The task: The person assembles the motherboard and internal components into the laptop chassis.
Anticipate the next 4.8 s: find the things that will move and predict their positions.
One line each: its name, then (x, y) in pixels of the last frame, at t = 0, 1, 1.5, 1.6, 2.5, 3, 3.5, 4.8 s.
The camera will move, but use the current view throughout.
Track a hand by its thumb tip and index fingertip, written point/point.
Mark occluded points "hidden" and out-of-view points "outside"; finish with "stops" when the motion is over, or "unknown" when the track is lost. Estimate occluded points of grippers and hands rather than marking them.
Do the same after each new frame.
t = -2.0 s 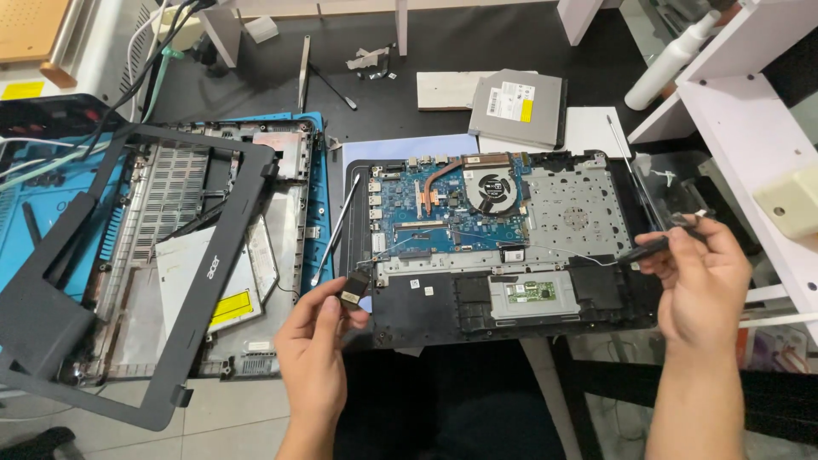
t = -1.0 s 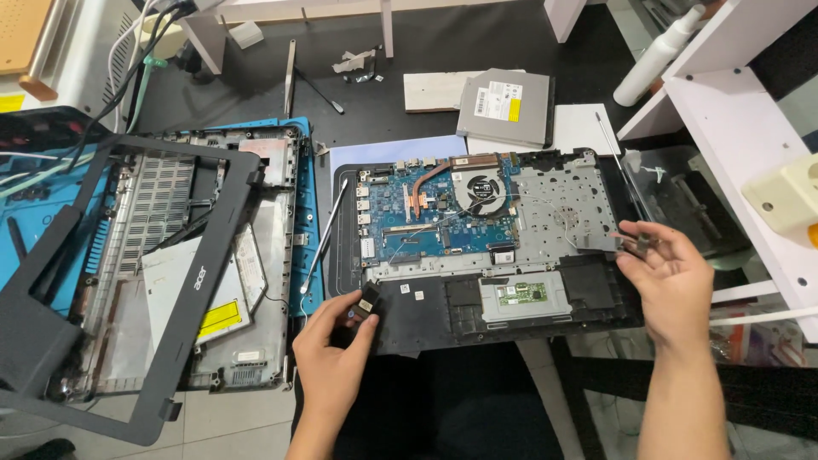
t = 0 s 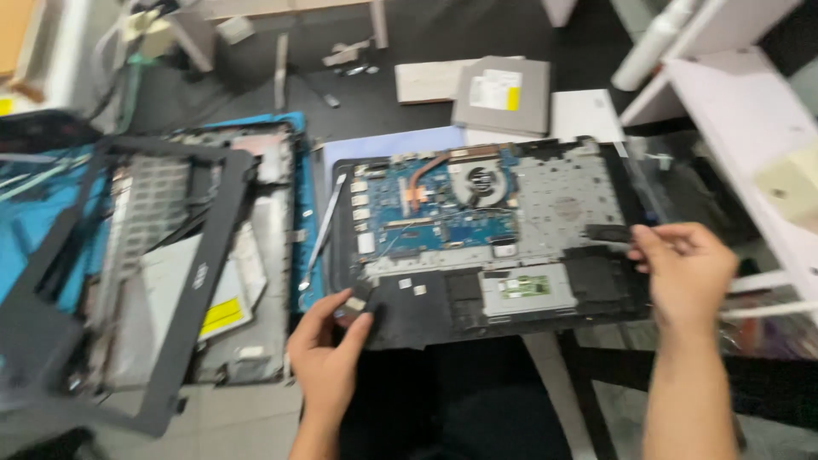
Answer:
black laptop speaker: (358, 299) (413, 335) (417, 329) (416, 329) (392, 344) hidden hidden hidden
black laptop speaker: (611, 234) (583, 242) (583, 242) (583, 242) (593, 233) (544, 281) (525, 187) (553, 225)
thin speaker wire: (473, 253) (414, 249) (414, 241) (415, 241) (426, 235) (478, 318) (479, 294) (440, 267)
left hand: (365, 320)/(348, 295) (422, 377)/(426, 358) (413, 357)/(401, 349) (416, 358)/(402, 346) (393, 370)/(374, 355) (390, 456)/(384, 454) (482, 385)/(463, 340) (437, 286)/(428, 285)
right hand: (640, 231)/(649, 232) (433, 341)/(433, 315) (438, 345)/(433, 322) (438, 345)/(433, 322) (591, 238)/(598, 221) (545, 288)/(547, 267) (526, 200)/(521, 175) (553, 237)/(554, 215)

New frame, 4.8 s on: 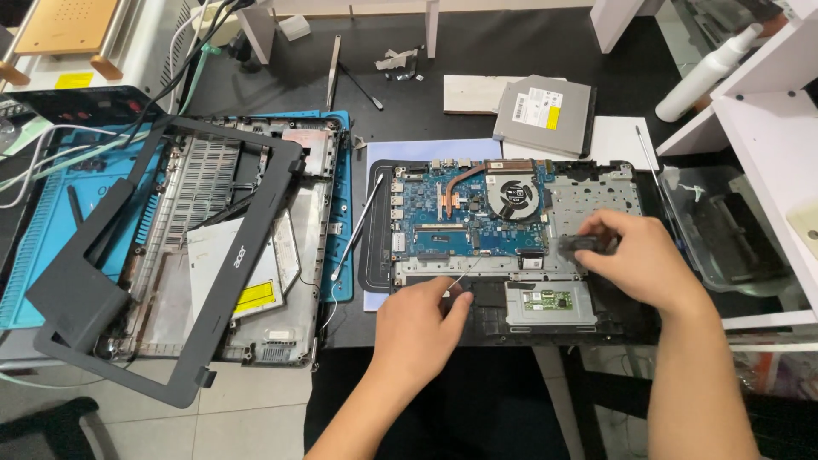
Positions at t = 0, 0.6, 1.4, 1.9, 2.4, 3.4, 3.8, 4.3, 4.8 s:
black laptop speaker: hidden hidden hidden hidden hidden (660, 291) (662, 293) (660, 295) (664, 310)
black laptop speaker: (583, 243) (595, 244) (557, 263) (479, 373) (308, 369) (385, 302) (386, 309) (388, 307) (392, 301)
thin speaker wire: (467, 275) (525, 289) (498, 308) hidden hidden (511, 291) (515, 297) (515, 299) (579, 279)
left hand: (465, 293)/(455, 292) (515, 285)/(504, 279) (487, 336)/(480, 335) (484, 400)/(487, 372) (314, 401)/(334, 354) (393, 324)/(373, 282) (391, 313)/(380, 287) (400, 321)/(382, 291) (404, 317)/(384, 296)
right hand: (582, 254)/(583, 233) (588, 259)/(596, 240) (569, 271)/(560, 243) (496, 378)/(472, 326) (411, 442)/(406, 423) (631, 288)/(637, 274) (632, 287)/(646, 275) (623, 295)/(645, 276) (437, 322)/(439, 295)

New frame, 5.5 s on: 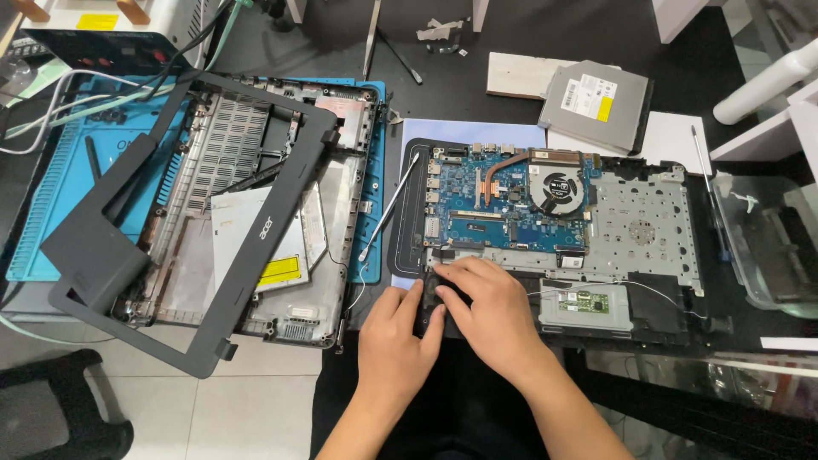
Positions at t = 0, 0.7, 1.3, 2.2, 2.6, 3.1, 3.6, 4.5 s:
black laptop speaker: (429, 294) (446, 290) (440, 298) (433, 297) (429, 295) (432, 291) stops
thin speaker wire: (569, 287) (576, 279) (572, 280) (573, 283) (572, 284) (531, 291) (562, 287) (553, 327)
left hand: (438, 308)/(420, 280) (451, 317)/(432, 289) (441, 332)/(422, 297) (436, 335)/(421, 290) (436, 328)/(416, 286) (441, 328)/(425, 285) (428, 345)/(418, 297) (416, 350)/(424, 302)
right hand: (441, 292)/(438, 269) (453, 292)/(450, 268) (457, 319)/(444, 281) (445, 311)/(445, 281) (441, 310)/(441, 282) (570, 284)/(573, 258) (478, 327)/(472, 298) (435, 339)/(435, 332)

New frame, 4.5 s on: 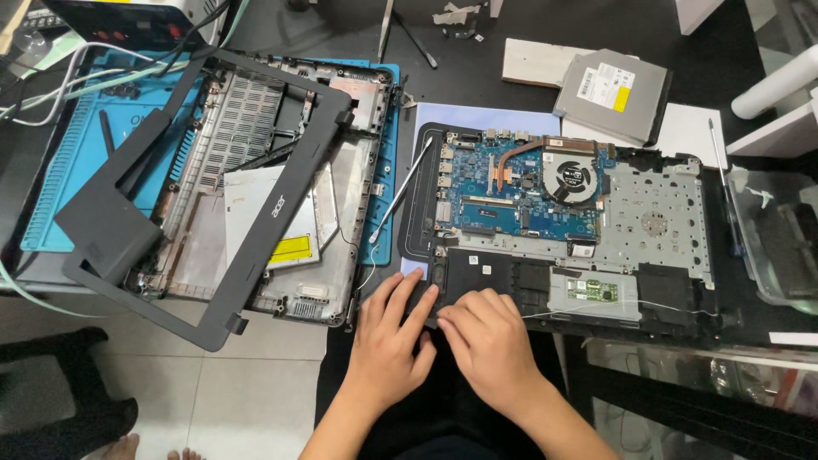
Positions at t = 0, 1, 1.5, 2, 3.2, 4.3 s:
thin speaker wire: (562, 314) (566, 288) (566, 322) (577, 326) (602, 305) (603, 330)
left hand: (423, 335)/(433, 287) (428, 343)/(449, 305) (432, 342)/(447, 305) (438, 352)/(457, 311) (460, 353)/(472, 314) (470, 357)/(487, 316)
right hand: (443, 324)/(444, 316) (468, 304)/(464, 298) (469, 330)/(467, 319) (490, 332)/(484, 319) (495, 303)/(496, 298) (514, 335)/(511, 322)

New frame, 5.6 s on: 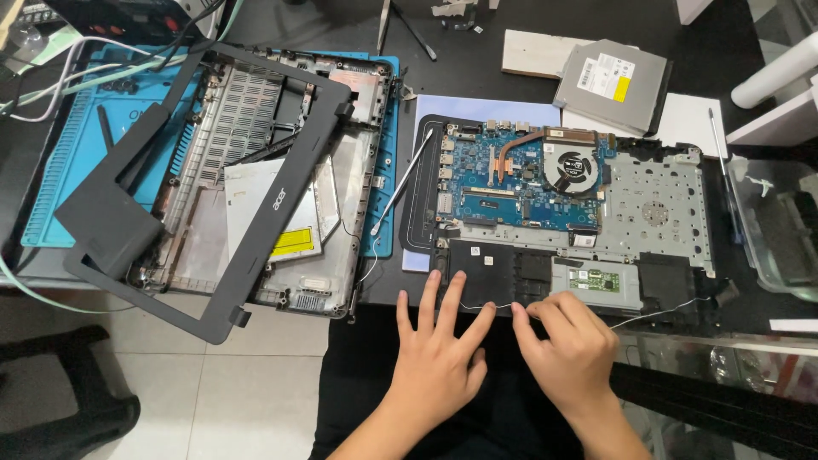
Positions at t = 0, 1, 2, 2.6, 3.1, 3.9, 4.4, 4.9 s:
thin speaker wire: (617, 325) (605, 329) (607, 304) (606, 324) (609, 306) (593, 321) stops
left hand: (480, 356)/(492, 307) (473, 358)/(482, 310) (468, 359)/(479, 307) (476, 361)/(488, 306) (471, 359)/(486, 307) (454, 350)/(456, 305) (457, 353)/(466, 309) (462, 357)/(470, 311)
right hand: (519, 307)/(531, 311) (520, 331)/(507, 314) (510, 297)/(509, 288) (517, 318)/(513, 306) (505, 296)/(509, 293) (497, 318)/(499, 314) (491, 317)/(495, 310) (496, 309)/(495, 303)

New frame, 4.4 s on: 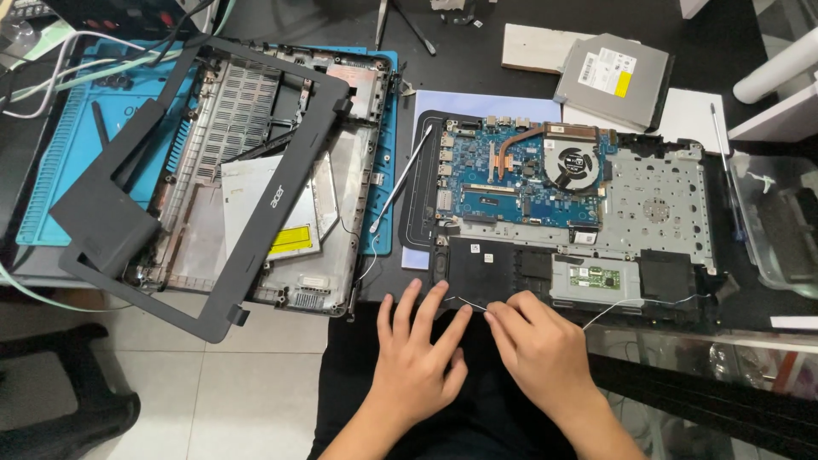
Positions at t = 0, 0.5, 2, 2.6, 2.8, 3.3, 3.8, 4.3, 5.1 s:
thin speaker wire: (592, 322) (593, 318) (593, 310) (593, 304) (596, 306) (598, 315) (600, 332) (607, 328) (603, 318)
left hand: (456, 351)/(465, 307) (461, 355)/(469, 310) (450, 350)/(460, 307) (465, 351)/(476, 302) (468, 351)/(478, 303) (475, 347)/(490, 303) (472, 352)/(490, 307) (474, 361)/(493, 306) (466, 360)/(474, 314)
right hand: (490, 316)/(494, 309) (496, 308)/(495, 302) (488, 311)/(495, 308) (494, 299)/(498, 295) (499, 296)/(502, 289) (511, 316)/(507, 303) (516, 334)/(506, 312) (515, 327)/(510, 312) (515, 324)/(512, 315)

